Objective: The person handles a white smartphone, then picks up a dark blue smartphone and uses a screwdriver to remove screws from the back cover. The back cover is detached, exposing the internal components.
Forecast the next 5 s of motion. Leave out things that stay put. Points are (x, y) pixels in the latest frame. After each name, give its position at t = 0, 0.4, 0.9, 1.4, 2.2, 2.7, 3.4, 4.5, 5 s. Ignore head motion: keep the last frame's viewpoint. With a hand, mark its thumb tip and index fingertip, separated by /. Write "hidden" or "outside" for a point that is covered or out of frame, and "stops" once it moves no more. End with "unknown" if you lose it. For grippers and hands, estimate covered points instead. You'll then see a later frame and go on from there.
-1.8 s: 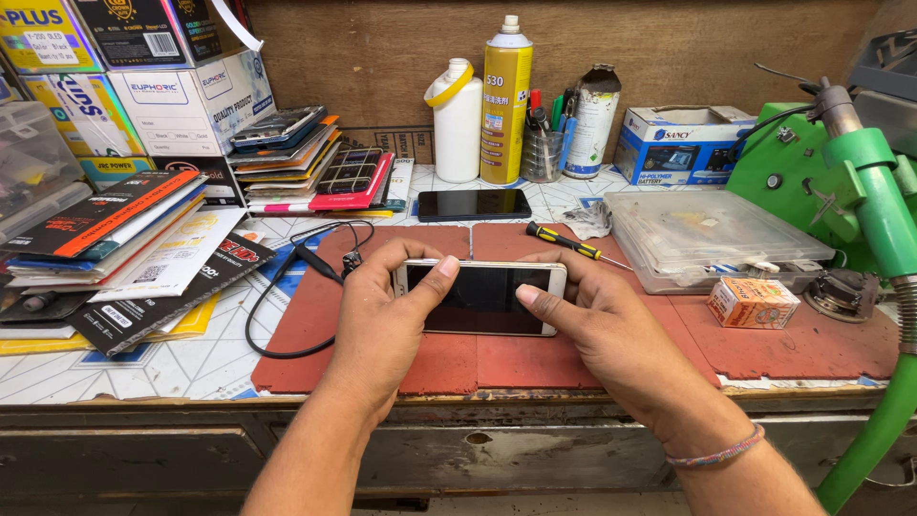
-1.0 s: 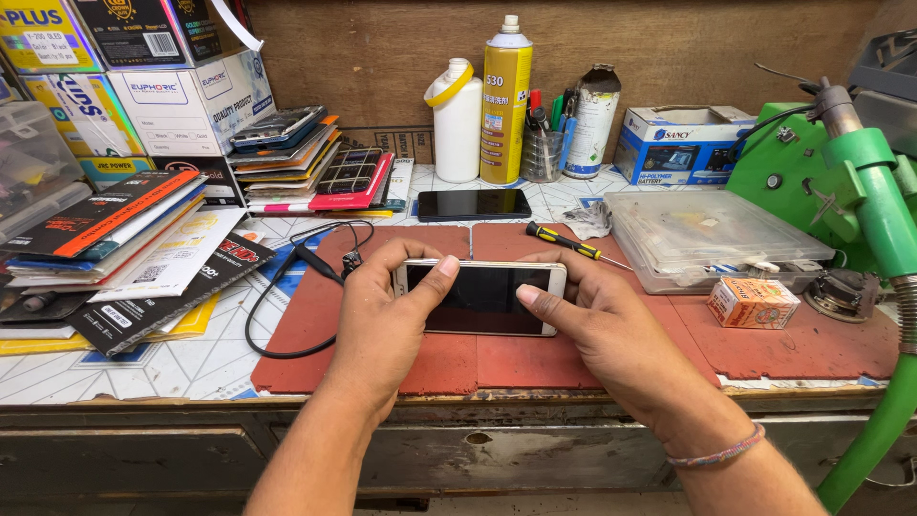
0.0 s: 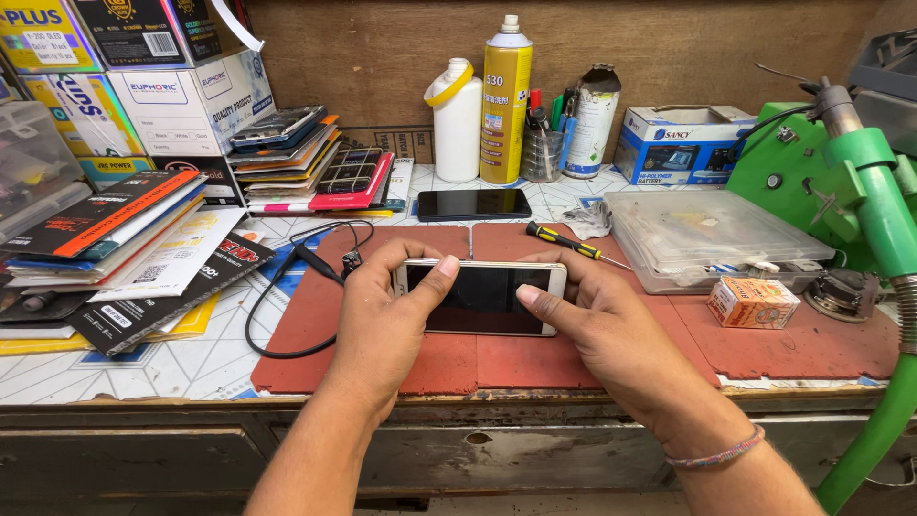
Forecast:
right hand: (524, 292)/(509, 275) (525, 291)/(509, 277) (524, 292)/(509, 275) (523, 292)/(508, 277) (514, 292)/(507, 263) (484, 305)/(468, 253) (471, 310)/(465, 257) (478, 334)/(469, 239) (475, 326)/(467, 251)

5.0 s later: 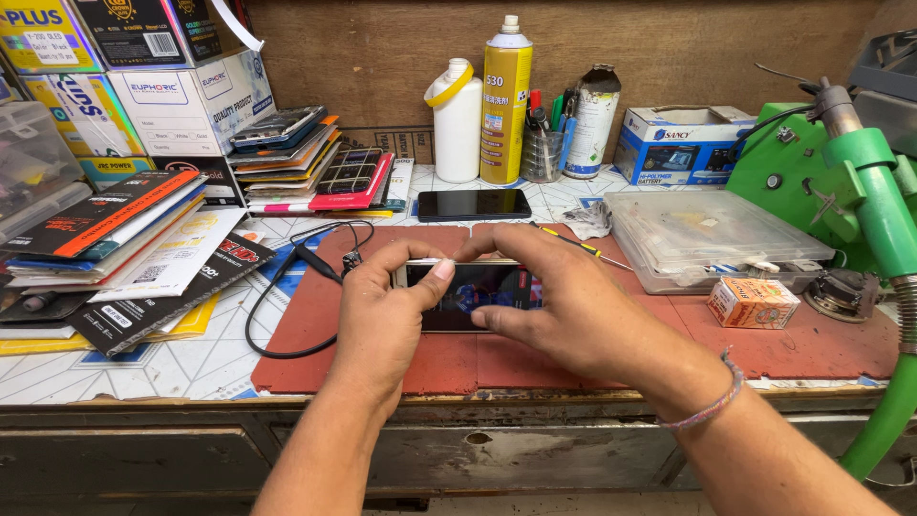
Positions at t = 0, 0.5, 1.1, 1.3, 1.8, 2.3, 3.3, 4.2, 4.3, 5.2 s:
white smartphone: (476, 295) (475, 296) (484, 273) (483, 275) (471, 234) (458, 233) (474, 240) (462, 239) (466, 242) (487, 240)
dark blue smartphone: (474, 205) (474, 205) (474, 205) (474, 205) (474, 205) (474, 205) (474, 205) (474, 205) (467, 203) (469, 178)
left hand: (450, 266)/(451, 271) (448, 266)/(448, 272) (405, 247)/(435, 267) (405, 241)/(430, 268) (408, 238)/(427, 262) (525, 309)/(528, 275) (434, 257)/(423, 230) (427, 246)/(407, 216) (426, 247)/(406, 220) (433, 217)/(416, 222)
right hand: (474, 325)/(466, 251) (494, 292)/(500, 228) (534, 254)/(520, 247) (528, 252)/(518, 258) (518, 230)/(520, 212) (452, 311)/(453, 282) (564, 239)/(557, 207) (476, 255)/(484, 206) (485, 235)/(494, 197) (493, 187)/(505, 165)

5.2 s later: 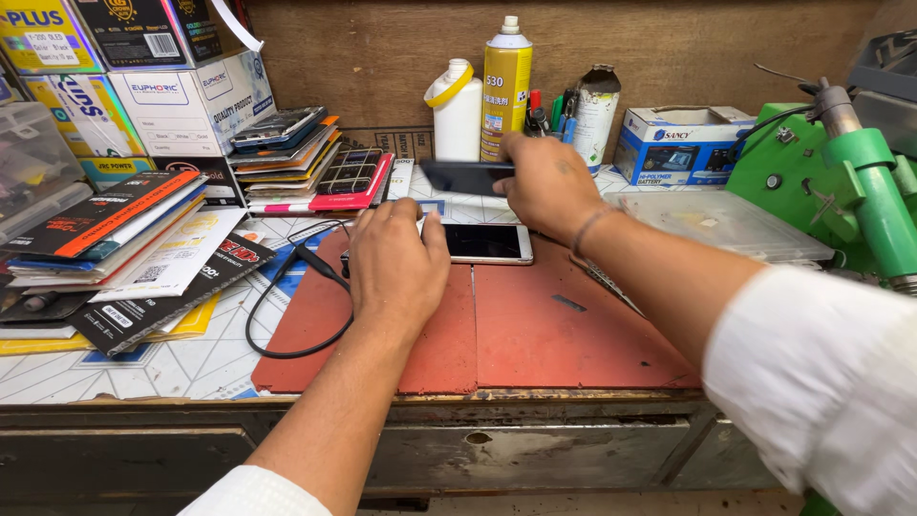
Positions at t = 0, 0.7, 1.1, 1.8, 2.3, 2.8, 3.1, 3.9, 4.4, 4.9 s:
dark blue smartphone: (470, 178) (456, 244) (469, 236) (467, 236) (465, 238) (445, 245) (431, 247) (444, 250) (458, 254) (456, 264)
dark blue phone back cover: hidden hidden hidden hidden (488, 232) (509, 225) (508, 226) (456, 243) (462, 242) (460, 254)
left hand: (433, 217)/(417, 222) (449, 213)/(440, 197) (480, 231)/(460, 190) (474, 230)/(459, 198) (487, 235)/(451, 195) (414, 222)/(454, 221) (388, 220)/(442, 215) (422, 229)/(434, 202) (428, 236)/(455, 217) (416, 231)/(439, 215)
right hand: (494, 187)/(506, 165) (485, 297)/(479, 261) (499, 310)/(485, 257) (505, 312)/(482, 256) (539, 295)/(508, 250) (535, 260)/(520, 234) (534, 256)/(520, 225) (465, 350)/(461, 250) (464, 341)/(467, 251) (459, 360)/(464, 262)

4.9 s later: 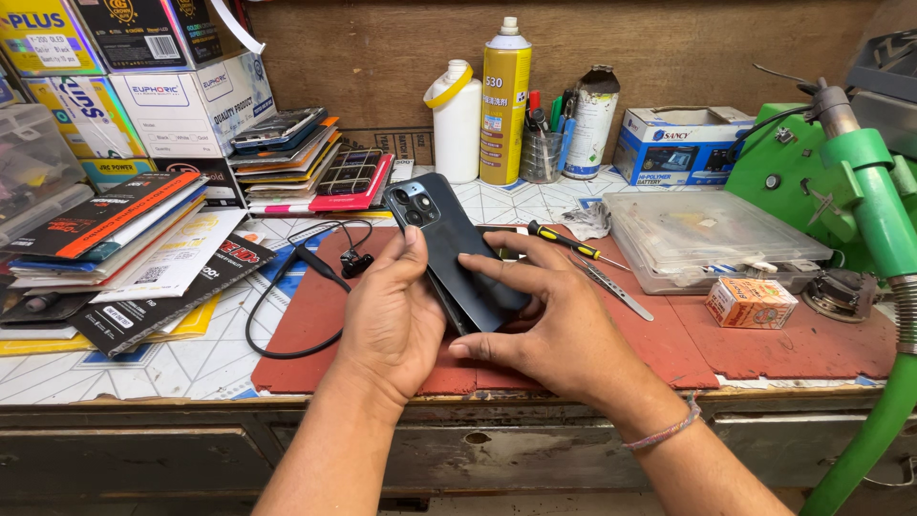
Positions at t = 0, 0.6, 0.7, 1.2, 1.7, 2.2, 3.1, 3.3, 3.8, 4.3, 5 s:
dark blue smartphone: (450, 258) (448, 262) (446, 262) (435, 266) (437, 259) (475, 241) (488, 294) (494, 306) (494, 307) (486, 309) (486, 309)
dark blue phone back cover: (457, 251) (454, 258) (451, 258) (438, 261) (438, 256) (477, 239) (491, 279) (494, 282) (488, 252) (474, 238) (456, 223)
yellow and black screwdriver: (573, 244) (573, 244) (573, 244) (573, 244) (573, 244) (573, 244) (573, 244) (573, 244) (573, 244) (561, 237) (565, 200)
left hand: (413, 228)/(436, 212) (394, 220)/(432, 214) (393, 218)/(433, 214) (371, 220)/(404, 214) (369, 228)/(382, 219) (406, 229)/(411, 228) (446, 276)/(444, 293) (473, 295)/(453, 302) (452, 282)/(442, 277) (430, 268)/(426, 265) (423, 257)/(416, 284)
right hand: (455, 356)/(461, 259) (448, 371)/(457, 265) (449, 368)/(458, 266) (453, 361)/(458, 270) (484, 339)/(468, 261) (523, 293)/(520, 233) (543, 280)/(533, 260) (547, 283)/(541, 263) (558, 278)/(580, 236) (570, 255)/(570, 238) (585, 230)/(580, 206)

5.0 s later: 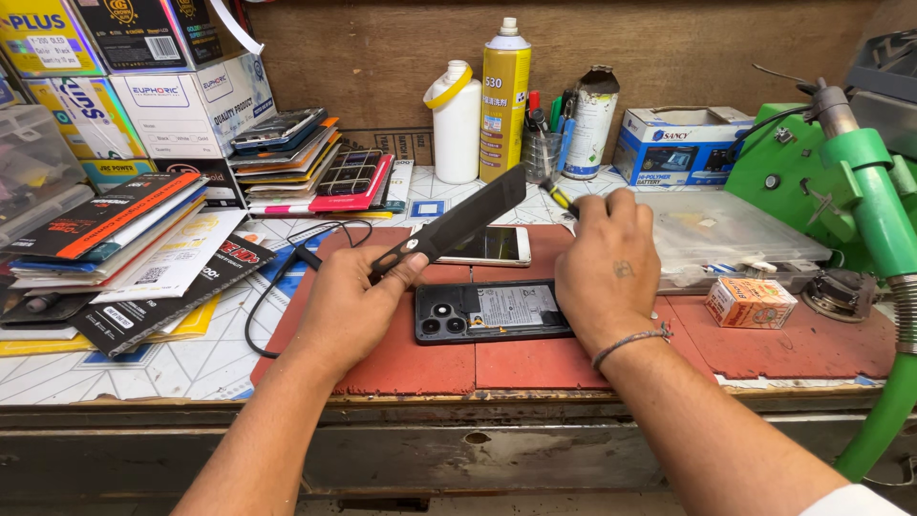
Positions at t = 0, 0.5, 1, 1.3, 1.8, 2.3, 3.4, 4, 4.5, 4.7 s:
dark blue phone back cover: (456, 225) (457, 231) (445, 245) (446, 243) (440, 247) (436, 248) (431, 255) stops
yellow and black screwdriver: (565, 202) (586, 188) (489, 237) (489, 239) (474, 242) (472, 230) (464, 225) (479, 232) stops
left hand: (422, 259)/(416, 286) (422, 262)/(415, 279) (415, 265)/(414, 264) (414, 265)/(405, 262) (415, 267)/(405, 267) (415, 267)/(410, 271) (410, 270)/(404, 265) stops
right hand: (584, 232)/(580, 209) (555, 202)/(629, 125) (471, 252)/(498, 172) (471, 246)/(504, 173) (467, 256)/(481, 169) (451, 254)/(466, 178) (451, 244)/(459, 171) (463, 240)/(482, 164) (471, 240)/(484, 168) (462, 243)/(478, 170)

